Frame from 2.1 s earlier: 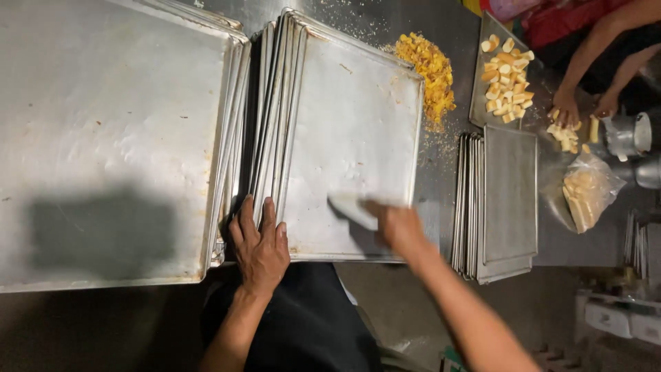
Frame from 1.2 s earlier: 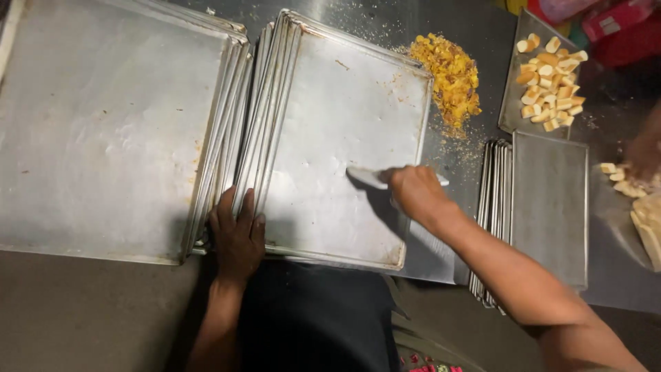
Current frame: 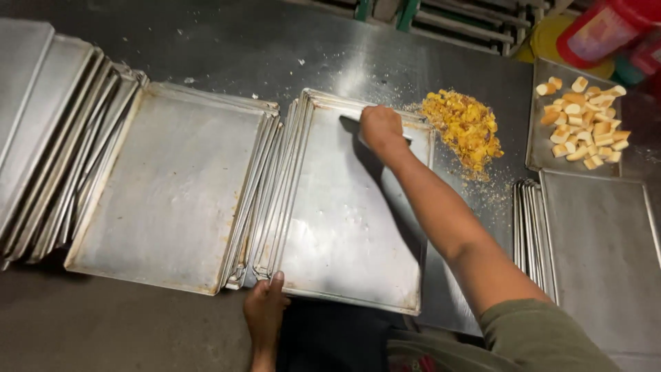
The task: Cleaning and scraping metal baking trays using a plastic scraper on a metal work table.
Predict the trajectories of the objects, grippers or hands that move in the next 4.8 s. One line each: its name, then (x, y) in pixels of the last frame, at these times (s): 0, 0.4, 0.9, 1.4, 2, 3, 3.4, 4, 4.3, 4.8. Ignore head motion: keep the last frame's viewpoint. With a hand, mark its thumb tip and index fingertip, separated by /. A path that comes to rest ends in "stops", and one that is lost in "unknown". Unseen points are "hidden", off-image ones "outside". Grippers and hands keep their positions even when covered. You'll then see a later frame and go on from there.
white plastic scraper: (367, 124) (478, 111) (500, 187) (487, 223) (321, 270) (308, 128) (335, 258) (342, 103) (400, 94) (472, 192)
metal baking tray: (356, 205) (357, 202) (385, 160) (159, 194) (127, 184) stops
left hand: (278, 274)/(275, 299) (270, 247)/(277, 249) (283, 188)/(280, 223) (24, 301)/(39, 290) (264, 241)/(252, 217) (252, 230)/(249, 207) (251, 229)/(249, 212) (241, 249)/(239, 233) (228, 252)/(216, 261) (235, 256)/(218, 264)
right hand: (372, 125)/(370, 122) (469, 131)/(474, 121) (504, 189)/(508, 198) (481, 237)/(489, 230) (326, 285)/(308, 258) (319, 135)/(314, 130) (345, 281)/(331, 247) (349, 113)/(347, 110) (407, 114)/(404, 97) (458, 201)/(467, 194)

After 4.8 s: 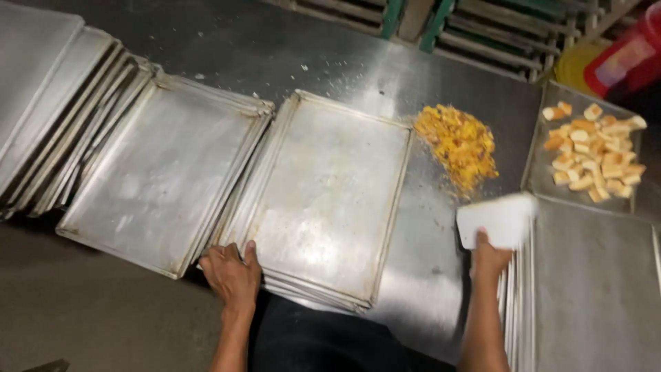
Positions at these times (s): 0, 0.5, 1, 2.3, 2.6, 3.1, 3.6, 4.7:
white plastic scraper: (496, 221) (376, 246) (294, 231) (360, 203) (395, 120) (314, 164) (372, 114) (505, 151)
metal baking tray: (328, 196) (310, 189) (195, 169) (142, 135) stops
metal baking tray: hidden hidden (345, 181) (345, 181) (345, 181) (345, 181) (345, 181) (294, 152)
left hand: (251, 245)/(235, 249) (241, 219)/(226, 224) (127, 188)/(108, 181) (243, 210)/(241, 202) (238, 210)/(237, 201) (239, 212)/(236, 203) (228, 217)/(224, 211) (150, 168)/(166, 195)
right hand: (480, 228)/(490, 222) (376, 262)/(386, 239) (286, 256)/(296, 254) (374, 220)/(366, 197) (400, 142)/(402, 132) (330, 178)/(323, 161) (383, 138)/(380, 124) (491, 167)/(511, 156)

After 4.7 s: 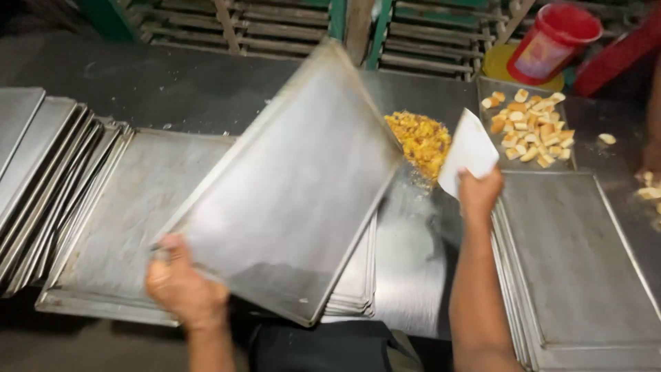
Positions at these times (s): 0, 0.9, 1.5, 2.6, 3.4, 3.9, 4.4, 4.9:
white plastic scraper: (468, 153) (309, 278) (319, 153) (288, 253) (434, 206) (399, 234) (245, 264) (310, 290)
metal baking tray: (289, 191) (126, 207) (126, 207) (126, 207) (126, 207) (126, 207) (126, 207) hidden
metal baking tray: hidden (307, 189) (307, 189) (307, 189) (307, 189) (332, 203) (184, 229) (112, 206)
left hand: (169, 235)/(186, 256) (243, 253)/(237, 246) (245, 254)/(236, 252) (248, 264)/(234, 264) (243, 259)/(230, 248) (273, 242)/(257, 263) (79, 259)/(78, 276) (245, 271)/(237, 249)
right hand: (460, 169)/(474, 156) (315, 294)/(300, 270) (334, 161)/(338, 161) (302, 265)/(290, 246) (428, 216)/(432, 219) (399, 247)/(397, 235) (245, 279)/(252, 260) (321, 311)/(304, 280)

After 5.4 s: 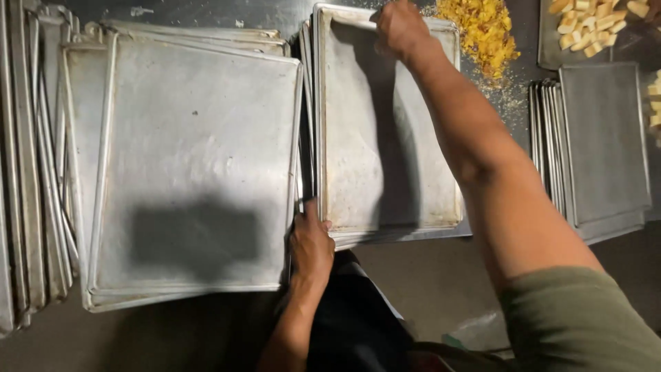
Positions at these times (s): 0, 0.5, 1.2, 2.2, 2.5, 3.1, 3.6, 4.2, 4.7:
white plastic scraper: (372, 19) (408, 149) (345, 179) (499, 131) (495, 152) (497, 159) (528, 161) (457, 166) (451, 164)
metal baking tray: (384, 124) (384, 124) (384, 124) (356, 147) (256, 183) (192, 188) (139, 181) stops
metal baking tray: hidden hidden hidden hidden (361, 139) (361, 139) (361, 139) (344, 143) (374, 137)
stack of metal baking trays: (378, 131) (378, 131) (378, 131) (378, 131) (378, 131) (378, 131) (378, 131) (358, 154) (384, 146)
left hand: (323, 224)/(316, 205) (320, 217)/(312, 209) (313, 231)/(307, 217) (271, 242)/(269, 227) (125, 323)/(137, 288) (164, 301)/(153, 303) (231, 270)/(219, 257) (319, 149)/(270, 151) (345, 149)/(291, 149)
right hand: (383, 47)/(379, 35) (424, 163)/(408, 144) (362, 190)/(349, 171) (491, 144)/(502, 137) (488, 165)/(496, 154) (503, 168)/(508, 149) (531, 173)/(523, 146) (469, 175)/(453, 158) (466, 171)/(450, 159)

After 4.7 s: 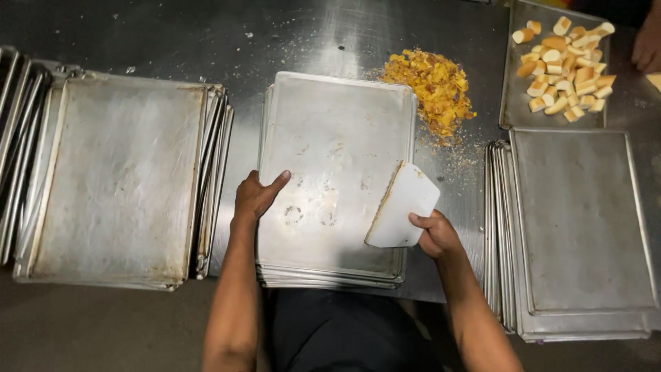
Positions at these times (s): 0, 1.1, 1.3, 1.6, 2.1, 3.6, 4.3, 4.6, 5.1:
white plastic scraper: (402, 206) (326, 213) (311, 241) (328, 69) (353, 221) (455, 110) (502, 99) (349, 238) (325, 266)
metal baking tray: (336, 174) (330, 166) (330, 166) (330, 166) (330, 166) (286, 176) (273, 177) (130, 202) (103, 194)
left hand: (289, 179)/(252, 176) (270, 251)/(267, 222) (267, 252)/(267, 220) (256, 250)/(260, 217) (264, 254)/(262, 224) (181, 221)/(188, 252) (133, 219)/(121, 222) outside/(11, 291) (108, 271)/(103, 275)
right hand: (413, 214)/(404, 201) (341, 226)/(331, 206) (324, 259)/(313, 234) (343, 89)/(347, 82) (353, 242)/(351, 212) (454, 117)/(466, 107) (488, 118)/(507, 106) (378, 261)/(356, 235) (327, 278)/(316, 258)

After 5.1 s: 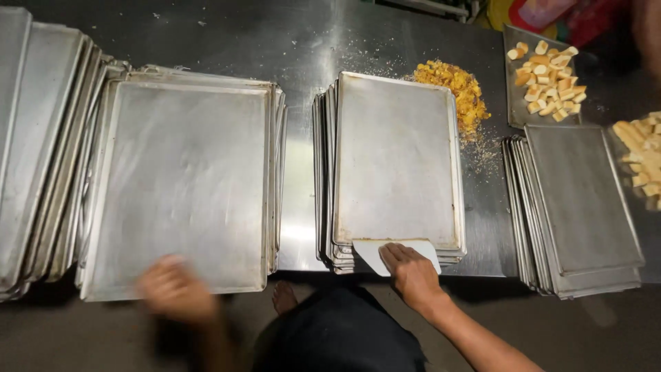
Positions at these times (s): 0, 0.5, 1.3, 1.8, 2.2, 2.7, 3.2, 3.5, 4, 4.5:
white plastic scraper: (395, 255) (362, 83) (401, 96) (377, 133) (475, 80) (511, 161) (408, 223) (400, 241) (369, 103) (376, 217)
metal baking tray: (397, 160) (397, 160) (397, 160) (397, 160) (385, 169) (337, 157) (169, 178) (177, 159) stops
metal baking tray: hidden hidden hidden hidden hidden (396, 166) (396, 166) (396, 166) (406, 127) (389, 163)
left hand: (183, 271)/(173, 277) (326, 227)/(322, 231) (324, 233)/(312, 247) (323, 236)/(315, 257) (306, 237)/(305, 252) (205, 230)/(211, 212) (30, 291)/(55, 282) (87, 265)/(51, 289) (343, 230)/(329, 224) (346, 231)/(327, 200)
right hand: (397, 266)/(385, 248) (377, 99)/(378, 98) (415, 109)/(410, 99) (381, 135)/(378, 135) (474, 96)/(472, 98) (502, 181)/(508, 188) (423, 247)/(402, 213) (406, 256)/(387, 233) (387, 119)/(378, 111) (385, 228)/(376, 216)

